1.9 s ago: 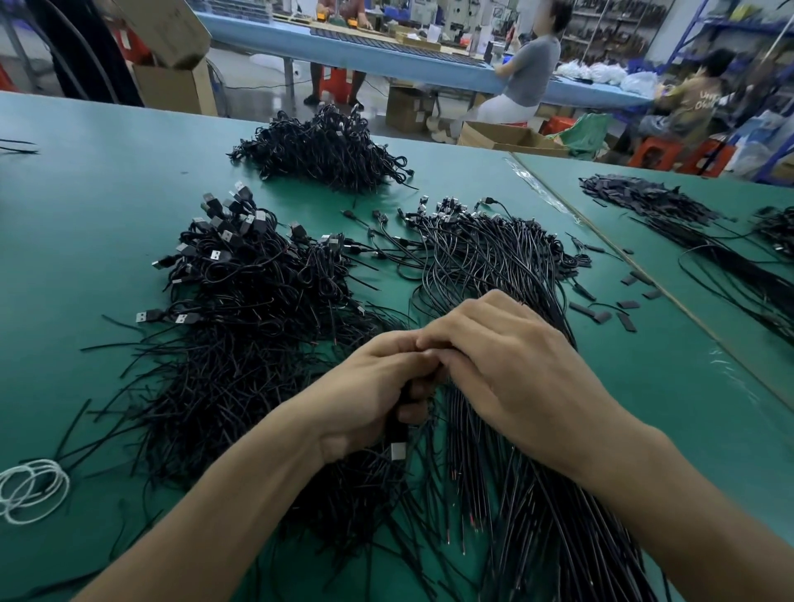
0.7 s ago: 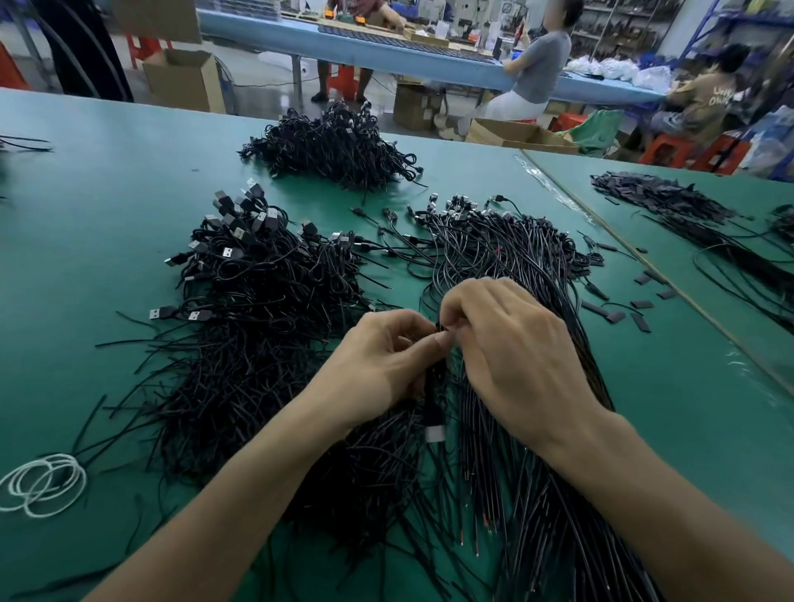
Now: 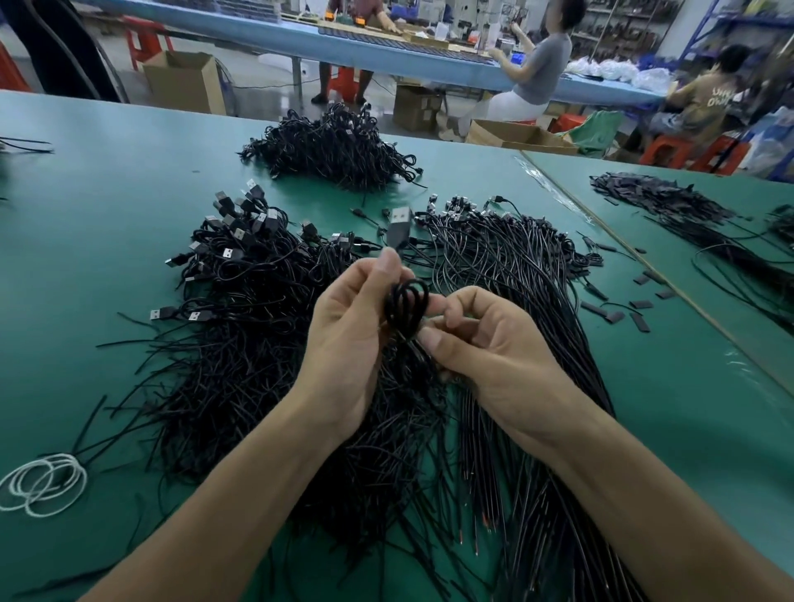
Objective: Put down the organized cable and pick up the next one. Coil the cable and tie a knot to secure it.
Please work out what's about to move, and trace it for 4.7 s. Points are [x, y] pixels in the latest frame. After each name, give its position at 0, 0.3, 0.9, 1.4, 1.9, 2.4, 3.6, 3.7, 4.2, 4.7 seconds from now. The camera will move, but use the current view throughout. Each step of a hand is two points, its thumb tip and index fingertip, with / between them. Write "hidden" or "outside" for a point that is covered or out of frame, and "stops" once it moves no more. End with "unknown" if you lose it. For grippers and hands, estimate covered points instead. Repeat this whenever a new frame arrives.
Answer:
black USB cable: [404, 304] [396, 316] [429, 302] [435, 324] [423, 311] [404, 289] hidden hidden hidden hidden
black USB cable: hidden hidden hidden hidden hidden hidden [462, 325] [439, 320] [427, 260] [420, 314]
left hand: [395, 255]/[420, 282] [389, 253]/[438, 320] [427, 310]/[441, 318] [449, 299]/[427, 296] [409, 314]/[424, 309] [416, 312]/[399, 300] [451, 335]/[462, 316] [439, 315]/[442, 314] [364, 218]/[341, 253] [428, 291]/[395, 310]
right hand: [414, 336]/[450, 328] [430, 345]/[463, 324] [444, 303]/[476, 311] [442, 314]/[479, 321] [439, 318]/[480, 323] [446, 342]/[446, 341] [462, 327]/[462, 330] [440, 323]/[437, 331] [556, 292]/[551, 305] [428, 323]/[413, 309]

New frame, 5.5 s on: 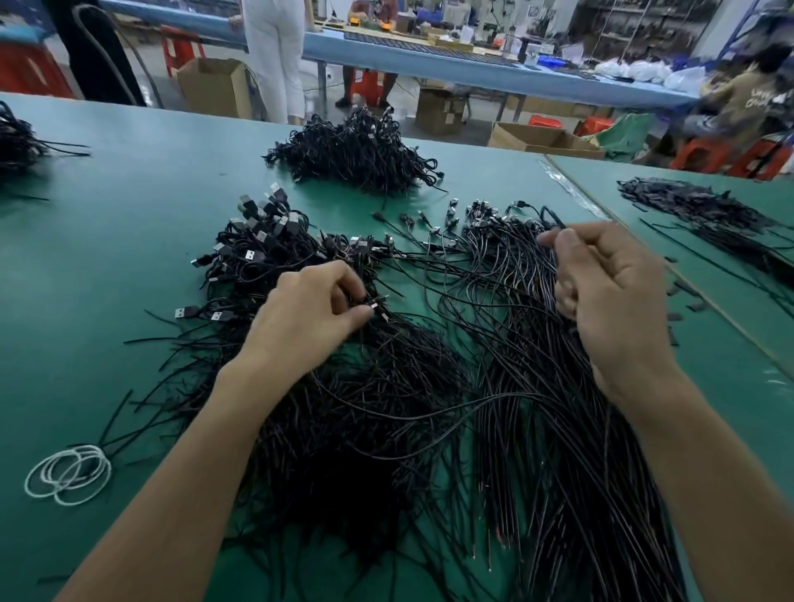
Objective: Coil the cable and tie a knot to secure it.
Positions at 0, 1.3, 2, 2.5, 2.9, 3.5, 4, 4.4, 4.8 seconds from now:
black USB cable: [548, 236] [412, 388] [399, 354] [409, 302] [393, 367] [417, 333] [434, 333] [383, 357] [413, 354]
left hand: [376, 309]/[362, 296] [409, 370]/[388, 397] [416, 367]/[384, 403] [415, 323]/[381, 372] [388, 221]/[419, 290] [443, 276]/[421, 370] [438, 286]/[444, 345] [404, 241]/[399, 298] [426, 291]/[446, 329]
right hand: [562, 233]/[539, 240] [370, 460]/[372, 429] [487, 282]/[484, 253] [455, 282]/[437, 317] [406, 338]/[404, 384] [460, 285]/[457, 306] [426, 334]/[440, 354] [436, 307]/[422, 339] [419, 360]/[422, 378]

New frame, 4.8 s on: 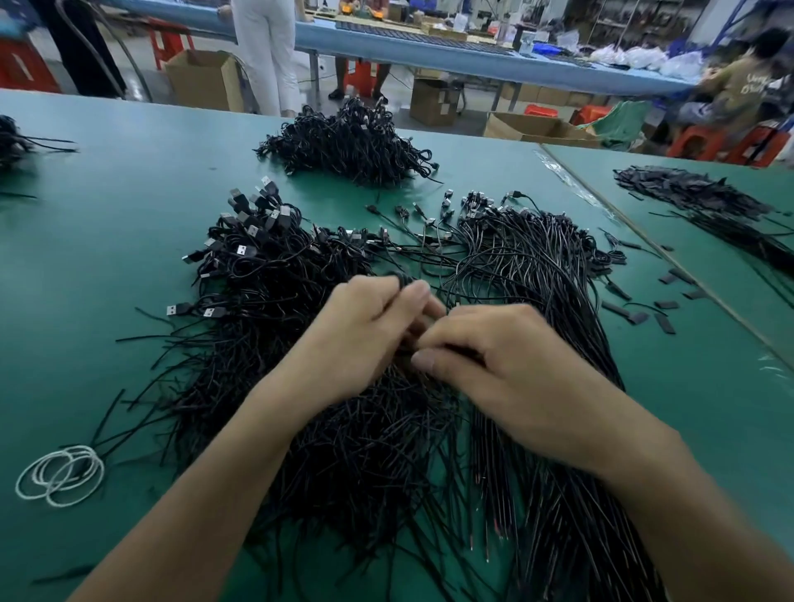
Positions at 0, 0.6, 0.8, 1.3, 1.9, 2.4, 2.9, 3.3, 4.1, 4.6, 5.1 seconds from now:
black USB cable: [407, 348] [433, 357] [417, 356] [371, 307] [407, 312] [409, 307] [402, 369] [427, 369] [397, 406] [447, 279] [452, 307]
left hand: [419, 283]/[440, 322] [447, 280]/[416, 351] [442, 275]/[481, 350] [380, 235]/[383, 308] [406, 269]/[421, 341] [392, 240]/[459, 287] [425, 289]/[412, 353] [476, 313]/[461, 403] [461, 365]/[447, 370] [460, 286]/[444, 260] [405, 268]/[441, 265]
right hand: [412, 353]/[416, 372] [436, 317]/[452, 318] [428, 305]/[443, 305] [413, 430]/[452, 445] [480, 300]/[480, 302] [430, 327]/[423, 315] [428, 341]/[419, 344] [435, 352]/[439, 354] [439, 341]/[440, 342] [457, 275]/[454, 285] [449, 322]/[441, 334]

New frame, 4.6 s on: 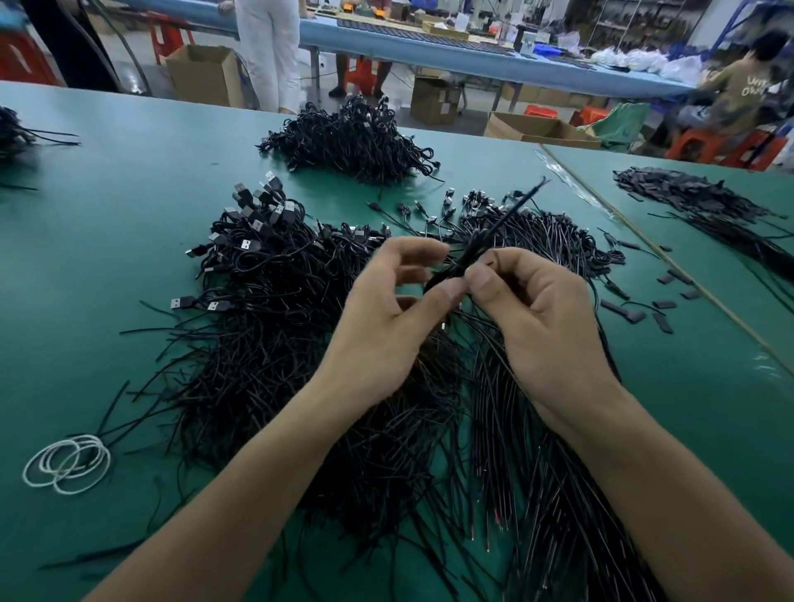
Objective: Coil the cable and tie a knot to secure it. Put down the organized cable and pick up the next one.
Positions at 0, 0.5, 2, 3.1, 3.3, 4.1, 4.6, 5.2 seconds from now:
black USB cable: [454, 273] [459, 300] [455, 301] [322, 244] hidden hidden hidden hidden
black USB cable: hidden hidden hidden [504, 345] [500, 339] [484, 283] [470, 331] [443, 344]
left hand: [466, 280]/[451, 254] [412, 262]/[448, 259] [470, 317]/[437, 304] [341, 248]/[330, 225] [357, 245]/[362, 227] [440, 275]/[404, 291] [470, 326]/[415, 366] [440, 244]/[426, 319]
right hand: [464, 269]/[461, 279] [456, 315]/[448, 326] [464, 304]/[461, 316] [502, 341]/[507, 336] [497, 339]/[499, 340] [554, 310]/[555, 312] [463, 329]/[446, 312] [461, 307]/[448, 345]

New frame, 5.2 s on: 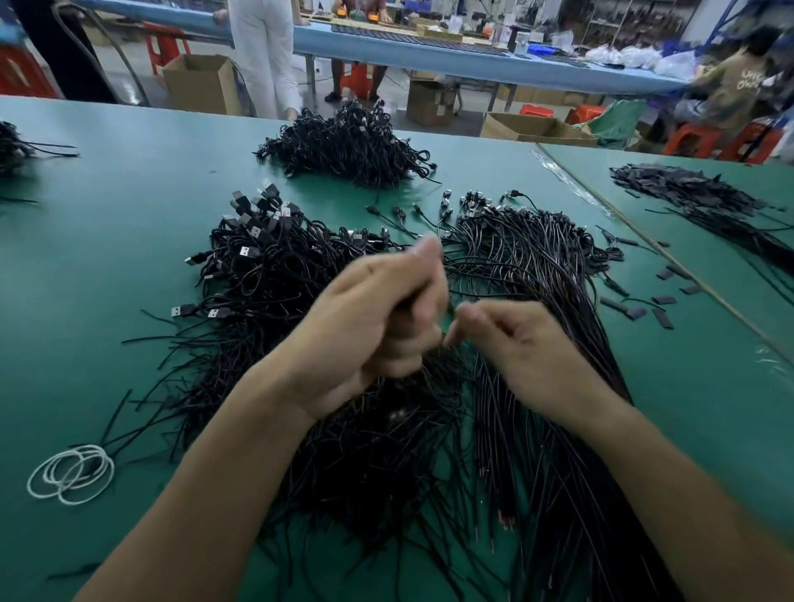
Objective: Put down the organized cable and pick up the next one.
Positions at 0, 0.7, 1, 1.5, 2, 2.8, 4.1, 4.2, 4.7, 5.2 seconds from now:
black USB cable: [440, 345] [443, 328] [413, 317] [457, 338] [403, 328] [427, 368] [390, 288] [379, 287] [424, 323] [433, 317]
left hand: [434, 245]/[422, 320] [466, 264]/[449, 358] [390, 226]/[448, 259] [466, 302]/[457, 375] [390, 230]/[452, 251] [469, 295]/[430, 369] [380, 236]/[403, 312] [364, 234]/[386, 313] [432, 283]/[446, 332] [421, 250]/[478, 283]
right hand: [458, 308]/[446, 346] [481, 278]/[474, 303] [421, 360]/[432, 392] [471, 314]/[481, 314] [415, 362]/[433, 395] [456, 335]/[472, 332] [456, 410]/[470, 405] [465, 413]/[477, 421] [468, 331]/[469, 339] [447, 324]/[430, 304]

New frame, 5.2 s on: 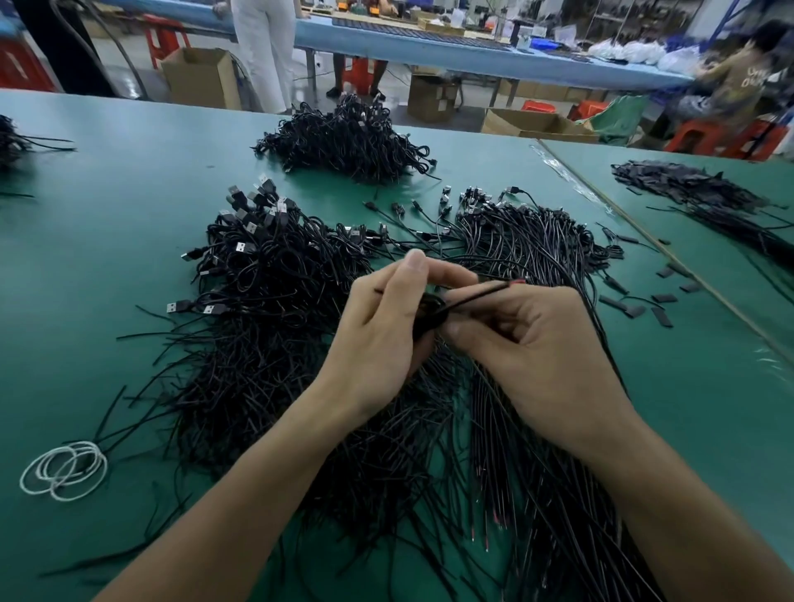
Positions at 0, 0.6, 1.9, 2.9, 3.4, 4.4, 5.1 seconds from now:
black USB cable: [427, 317] [424, 316] [421, 382] [424, 354] [444, 308] [468, 284] [483, 311]
left hand: [415, 248]/[473, 282] [422, 262]/[467, 308] [483, 435]/[456, 419] [463, 328]/[477, 321] [444, 270]/[449, 303] [450, 291]/[469, 267] [496, 326]/[484, 295]
right hand: [441, 323]/[424, 303] [453, 311]/[440, 306] [436, 368]/[436, 378] [475, 311]/[473, 303] [449, 303]/[467, 303] [479, 298]/[507, 290] [475, 305]/[524, 296]

